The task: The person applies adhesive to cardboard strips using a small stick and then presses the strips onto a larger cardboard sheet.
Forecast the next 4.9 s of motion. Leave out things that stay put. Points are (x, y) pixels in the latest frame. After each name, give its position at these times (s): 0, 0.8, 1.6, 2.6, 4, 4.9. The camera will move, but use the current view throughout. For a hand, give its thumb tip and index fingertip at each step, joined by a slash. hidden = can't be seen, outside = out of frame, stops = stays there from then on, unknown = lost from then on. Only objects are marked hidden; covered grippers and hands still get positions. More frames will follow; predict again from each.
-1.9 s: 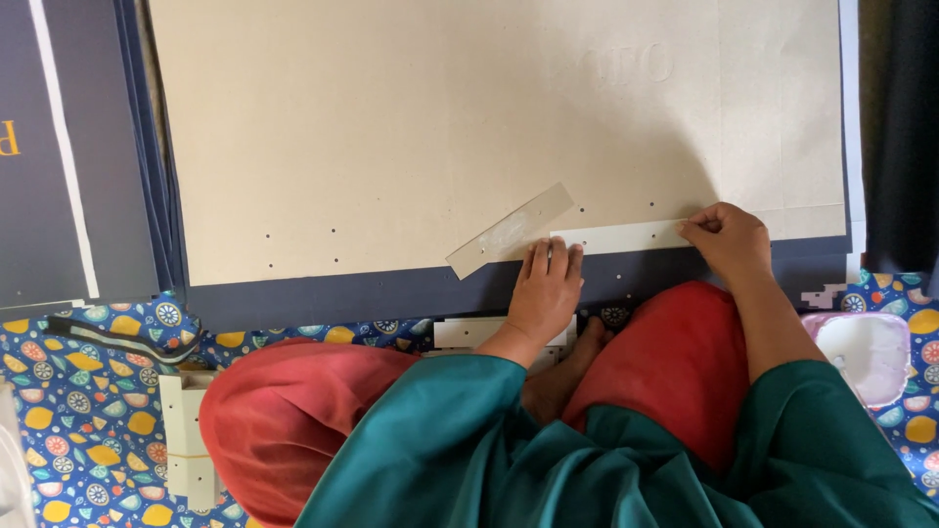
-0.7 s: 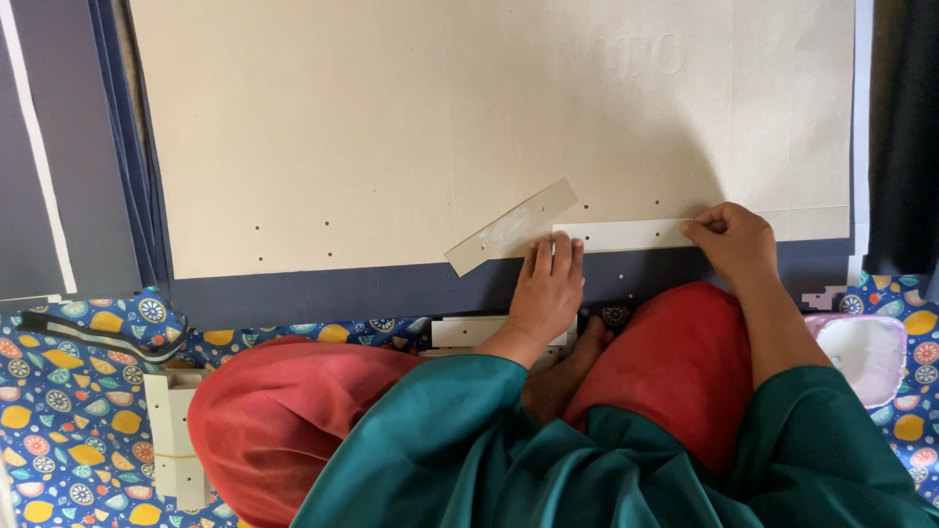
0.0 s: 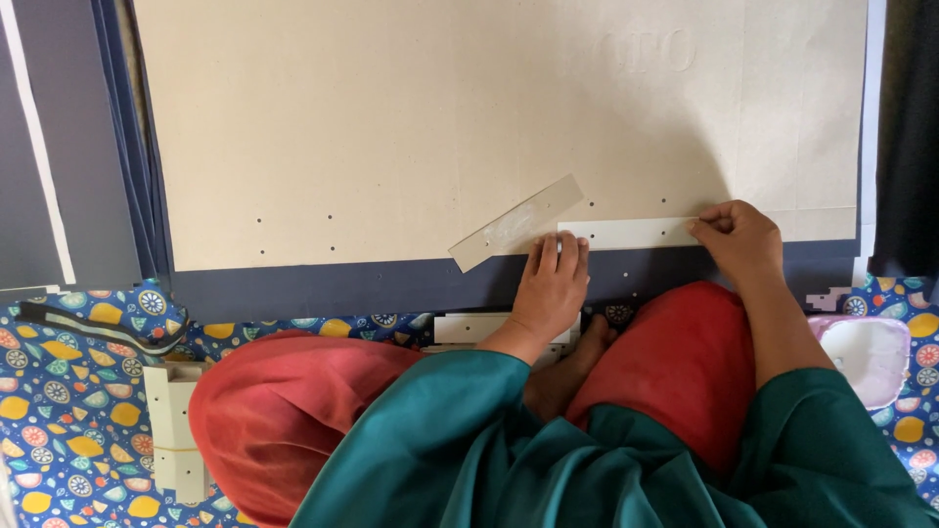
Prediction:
white cardboard strip with holes: (631, 233) (655, 240) (633, 227) (630, 234) stops
left hand: (586, 272)/(582, 238) (625, 251)/(631, 216) (547, 221)/(498, 202) (581, 248)/(582, 240) (597, 291)/(595, 242) (594, 288)/(599, 240)
right hand: (692, 226)/(702, 220) (714, 234)/(734, 229) (712, 215)/(696, 211) (699, 222)/(680, 221) (695, 230)/(708, 227) (694, 226)/(709, 226)

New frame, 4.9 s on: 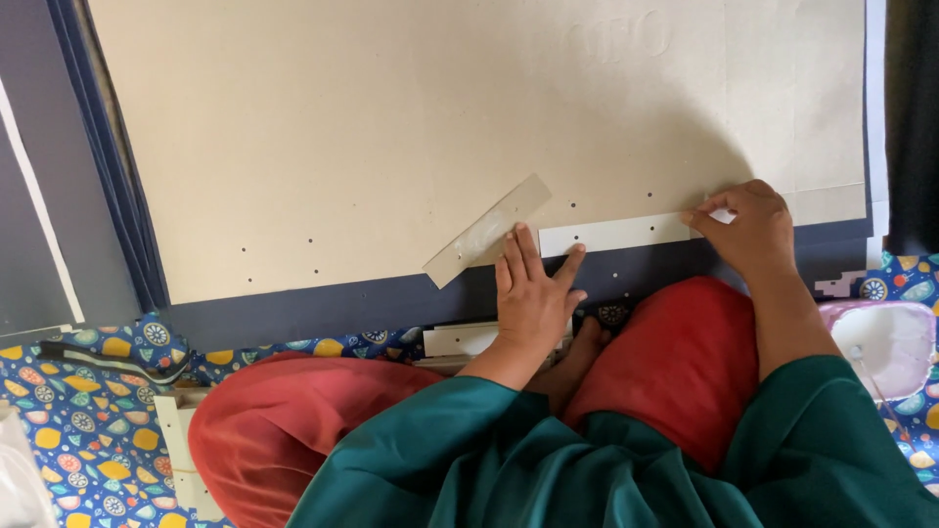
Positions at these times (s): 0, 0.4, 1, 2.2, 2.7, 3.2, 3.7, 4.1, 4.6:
left hand: (585, 290)/(583, 242) (576, 285)/(572, 238) (563, 272)/(560, 242) (562, 270)/(558, 239) (563, 271)/(559, 238) (563, 273)/(560, 236) (563, 272)/(569, 236) stops

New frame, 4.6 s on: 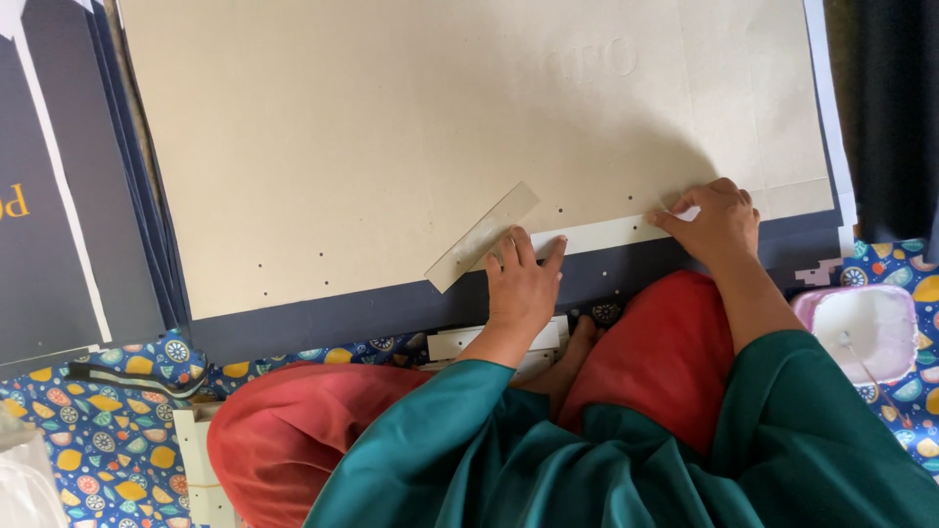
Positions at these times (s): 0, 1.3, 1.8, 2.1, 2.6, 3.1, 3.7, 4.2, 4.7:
white cardboard strip with tan back: (481, 236) (481, 236) (481, 236) (481, 236) (481, 236) (481, 236) (481, 236) (492, 218) (467, 231)
large tan cardboard sheet: (475, 114) (477, 99) (478, 97) (477, 99) (476, 99) (476, 91) (484, 96) (492, 87) (492, 87)
left hand: (558, 273)/(560, 239) (546, 237)/(537, 234) (546, 248)/(536, 248) (547, 260)/(536, 222) (549, 241)/(540, 238) (545, 209)/(538, 209) (553, 274)/(543, 246) (480, 236)/(464, 184) (437, 245)/(440, 195)
right hand: (657, 217)/(677, 215) (613, 237)/(618, 222) (617, 233)/(621, 223) (619, 250)/(618, 224) (620, 222)/(620, 218) (613, 194)/(623, 190) (623, 254)/(628, 225) (611, 213)/(612, 198) (531, 211)/(538, 183)

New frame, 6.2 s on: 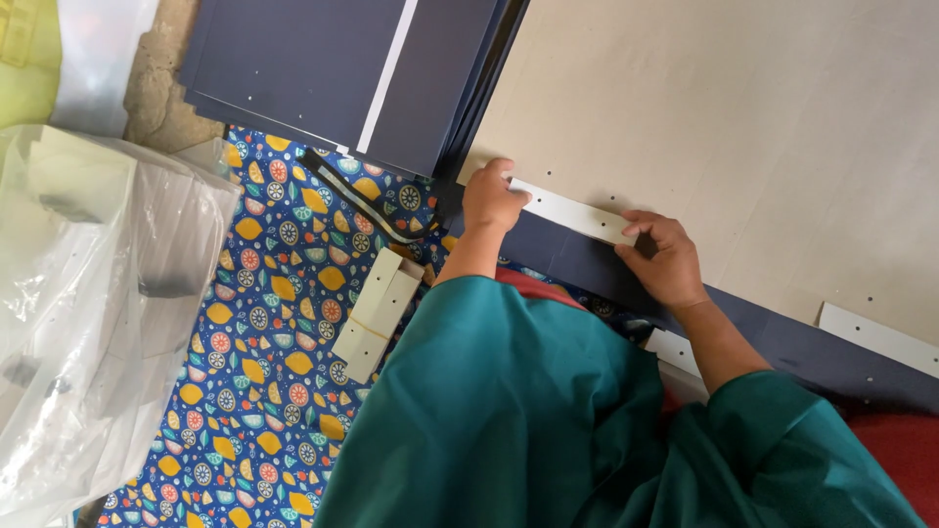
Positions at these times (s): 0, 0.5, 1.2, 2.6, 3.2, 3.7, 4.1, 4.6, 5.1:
white cardboard strip with tan back: (569, 213) (574, 207) (585, 201) (586, 180) (586, 184) (622, 125) (597, 151) (579, 193) (577, 195)
left hand: (524, 194)/(509, 166) (521, 192)/(508, 166) (520, 193)/(508, 166) (521, 195)/(509, 167) (521, 195)/(513, 176) (583, 182)/(571, 150) (503, 157)/(497, 149) (530, 199)/(514, 172) (523, 193)/(511, 170)
right hand: (617, 247)/(628, 235) (617, 245)/(625, 230) (618, 244)/(632, 220) (620, 243)/(631, 222) (620, 243)/(631, 223) (588, 183)/(586, 159) (651, 192)/(683, 169) (624, 234)/(652, 215) (630, 231)/(642, 219)

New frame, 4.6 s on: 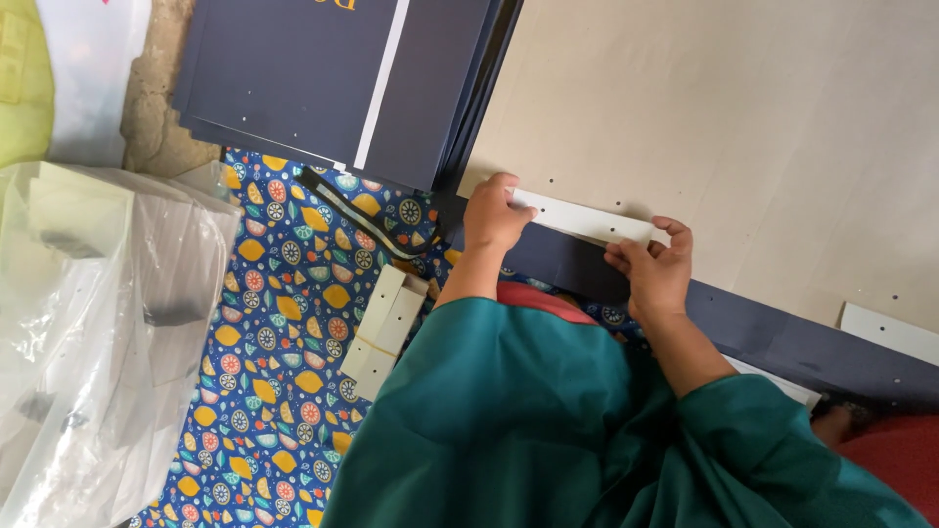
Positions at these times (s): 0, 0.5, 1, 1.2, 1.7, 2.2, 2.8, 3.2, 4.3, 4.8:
left hand: (533, 210)/(515, 182) (526, 204)/(512, 181) (520, 208)/(512, 184) (520, 209)/(512, 184) (520, 210)/(481, 181) (518, 202)/(469, 171) stops
right hand: (631, 243)/(659, 222) (637, 240)/(649, 227) (634, 242)/(643, 232) (636, 242)/(645, 230) (634, 247)/(635, 239) (633, 248)/(635, 241) (639, 247)/(639, 239) (634, 247)/(638, 238) (633, 249)/(631, 238) (634, 253)/(627, 239)

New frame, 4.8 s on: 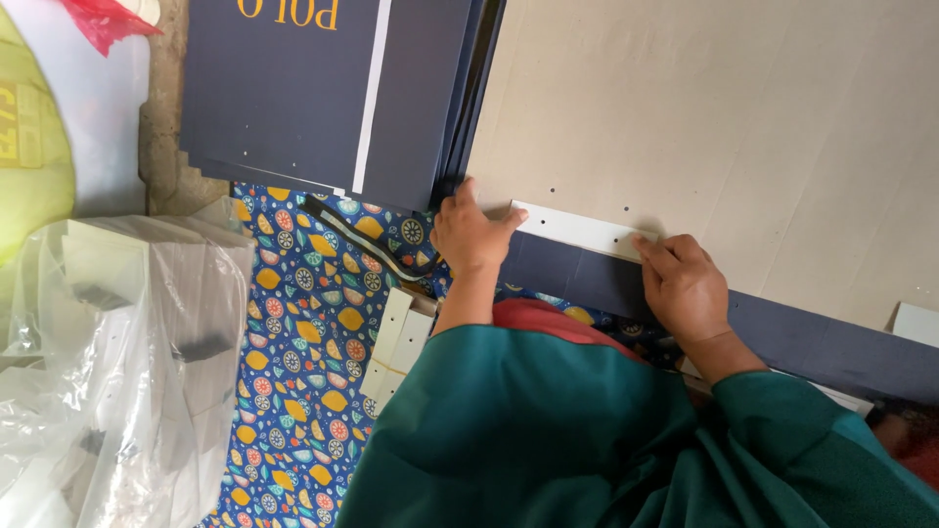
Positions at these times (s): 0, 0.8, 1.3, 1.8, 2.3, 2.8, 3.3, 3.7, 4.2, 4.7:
white cardboard strip with tan back: (580, 230) (582, 231) (579, 231) (577, 233) (579, 232) (576, 231) (579, 214) (578, 159) (566, 210) (567, 232)
left hand: (519, 211)/(466, 183) (480, 185)/(457, 183) (510, 224)/(482, 202) (507, 221)/(487, 203) (516, 218)/(488, 186) (506, 223)/(488, 202) (501, 195)/(401, 179) (546, 195)/(549, 188) (521, 197)/(483, 166) (527, 221)/(506, 184)
right hand: (647, 257)/(638, 243) (650, 259)/(626, 245) (651, 261)/(629, 243) (644, 271)/(627, 250) (643, 271)/(629, 249) (636, 263)/(638, 241) (639, 244)/(642, 237) (640, 207)/(669, 178) (613, 224)/(608, 216) (621, 230)/(610, 226)

